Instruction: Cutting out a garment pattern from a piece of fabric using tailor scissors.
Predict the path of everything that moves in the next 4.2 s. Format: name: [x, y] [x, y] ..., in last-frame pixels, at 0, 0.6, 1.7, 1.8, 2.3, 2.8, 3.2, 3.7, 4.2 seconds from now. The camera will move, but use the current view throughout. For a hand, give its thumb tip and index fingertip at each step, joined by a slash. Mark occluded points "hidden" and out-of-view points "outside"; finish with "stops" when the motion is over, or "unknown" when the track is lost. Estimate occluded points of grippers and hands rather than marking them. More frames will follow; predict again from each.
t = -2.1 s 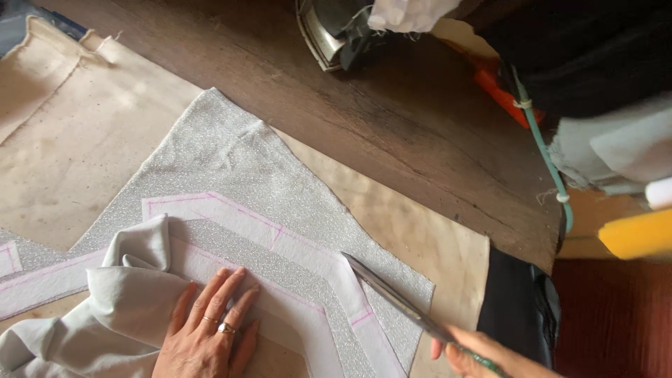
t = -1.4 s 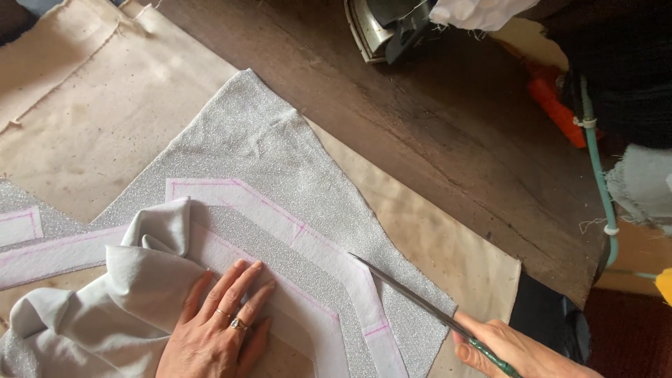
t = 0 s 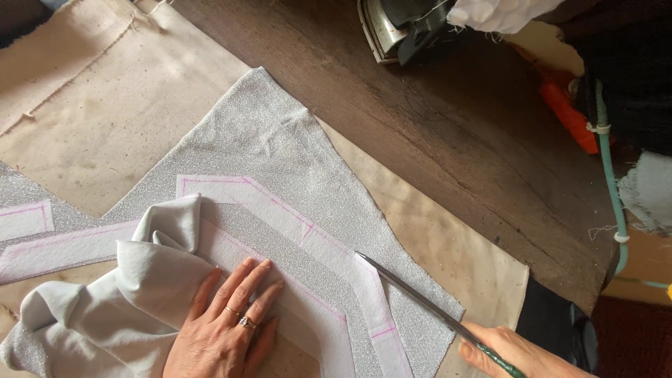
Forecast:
green-handled tailor scissors: [444, 318] [429, 309] [413, 294] [411, 291] [409, 289] [400, 283] [399, 281] [374, 265] [373, 260]
right hand: [456, 345]/[462, 356] [434, 334]/[444, 343] [448, 365]/[422, 316] [437, 345]/[420, 296] [413, 316]/[420, 313] [429, 360]/[401, 305] [396, 305]/[426, 316] [407, 332]/[382, 289] [371, 283]/[395, 294]

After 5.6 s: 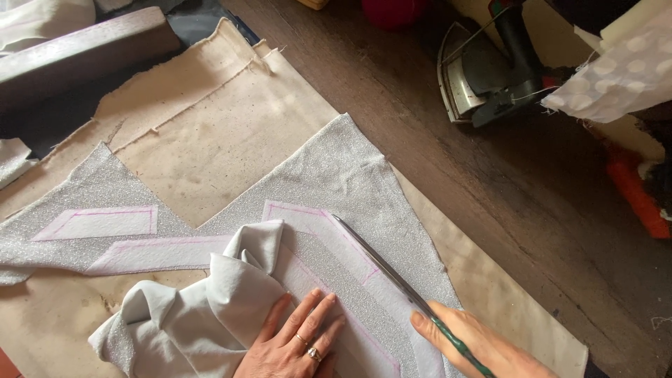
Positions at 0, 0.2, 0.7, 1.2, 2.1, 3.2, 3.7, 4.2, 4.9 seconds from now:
green-handled tailor scissors: [415, 297] [413, 295] [426, 299] [424, 242] [420, 231] [402, 232] [389, 228] [386, 231] [378, 224]
silver glitter fabric with white pattern strips: [289, 268] [290, 267] [291, 271] [279, 258] [279, 257] [276, 257] [274, 254] stops
left hand: [336, 350]/[344, 314] [336, 351]/[344, 314] [335, 346]/[343, 311] [280, 280]/[278, 229] stops
right hand: outside/[420, 319] outside/[415, 311] [447, 339]/[446, 308] [438, 258]/[424, 256] [422, 250]/[451, 247] [399, 252]/[433, 244] [388, 249]/[417, 242] [386, 249]/[417, 243] [369, 241]/[400, 238]

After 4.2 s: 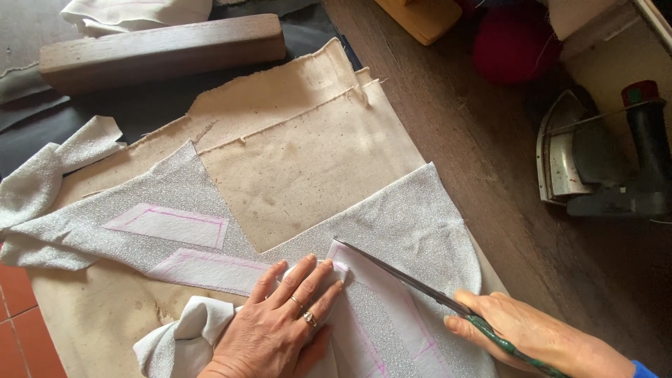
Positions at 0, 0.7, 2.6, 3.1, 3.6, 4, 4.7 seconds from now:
green-handled tailor scissors: [446, 301] [440, 293] outside outside outside outside outside
silver glitter fabric with white pattern strips: [328, 299] [324, 301] [339, 314] outside outside stops
silver glitter fabric offcut: hidden [417, 223] [403, 194] stops
left hand: [329, 329]/[343, 282] [327, 333]/[341, 281] outside outside outside outside outside
right hand: [443, 323]/[480, 327] [427, 309]/[463, 317] outside outside outside outside outside

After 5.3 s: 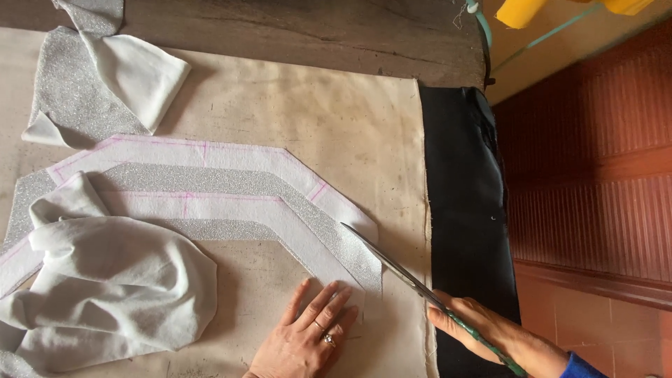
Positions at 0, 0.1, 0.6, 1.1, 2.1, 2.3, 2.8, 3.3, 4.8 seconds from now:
green-handled tailor scissors: [425, 292] [424, 292] [425, 292] [426, 292] [415, 278] [399, 268] [398, 264] [374, 246] [367, 208]
silver glitter fabric with white pattern strips: [123, 211] [121, 212] [120, 212] [121, 212] [121, 209] [119, 207] [115, 207] [115, 207] [108, 205]
left hand: [343, 332]/[357, 307] [342, 333]/[356, 308] [338, 337]/[354, 309] [336, 337]/[353, 311] [339, 335]/[355, 308] [338, 336]/[354, 308] [337, 335]/[353, 310] [236, 257]/[242, 225] [271, 228]/[274, 194]
right hand: [443, 331]/[425, 308] [458, 349]/[429, 313] [433, 323]/[434, 314] [425, 311]/[451, 327] [411, 296]/[439, 306] [400, 294]/[419, 303] [404, 295]/[400, 288] [415, 277]/[372, 263] [415, 240]/[379, 224]

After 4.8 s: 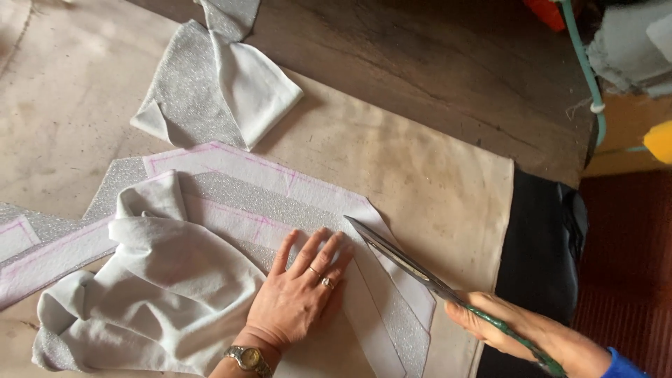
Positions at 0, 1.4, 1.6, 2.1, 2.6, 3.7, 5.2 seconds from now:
green-handled tailor scissors: [441, 289] [435, 246] [419, 240] [409, 236] [382, 226] [348, 212] [338, 151]
silver glitter fabric with white pattern strips: [200, 218] [198, 214] [198, 216] [199, 215] [200, 217] [191, 215] [172, 208]
left hand: [339, 281]/[353, 246] [339, 278]/[351, 248] [339, 279]/[349, 252] [339, 282]/[347, 253] [332, 286]/[346, 252] [198, 218]/[187, 184] [225, 228]/[208, 191]
right hand: [491, 347]/[452, 312] [434, 268]/[464, 266] [416, 261]/[450, 258] [404, 256]/[439, 254] [378, 244]/[417, 242] [343, 230]/[380, 225] [343, 170]/[374, 151]

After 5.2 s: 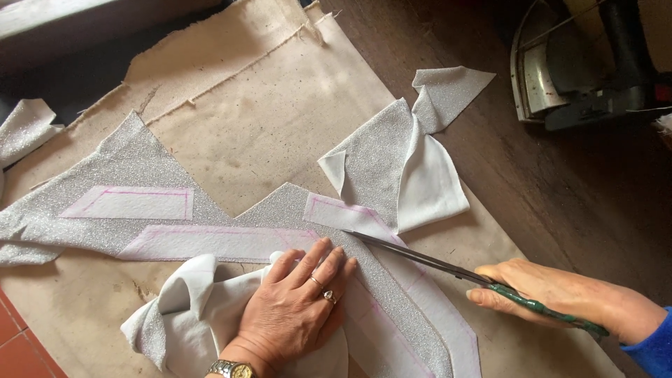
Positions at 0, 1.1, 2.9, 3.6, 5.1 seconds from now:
green-handled tailor scissors: [470, 276] [437, 258] [323, 352] [307, 359] [303, 363]
silver glitter fabric with white pattern strips: [313, 254] [308, 254] [266, 252] [262, 242] [261, 236]
left hand: [347, 300]/[355, 260] [343, 303]/[352, 260] [208, 297]/[212, 292] [264, 215]/[280, 203] [256, 209]/[285, 201]
right hand: [468, 298]/[510, 300] [436, 283]/[473, 279] outside outside outside

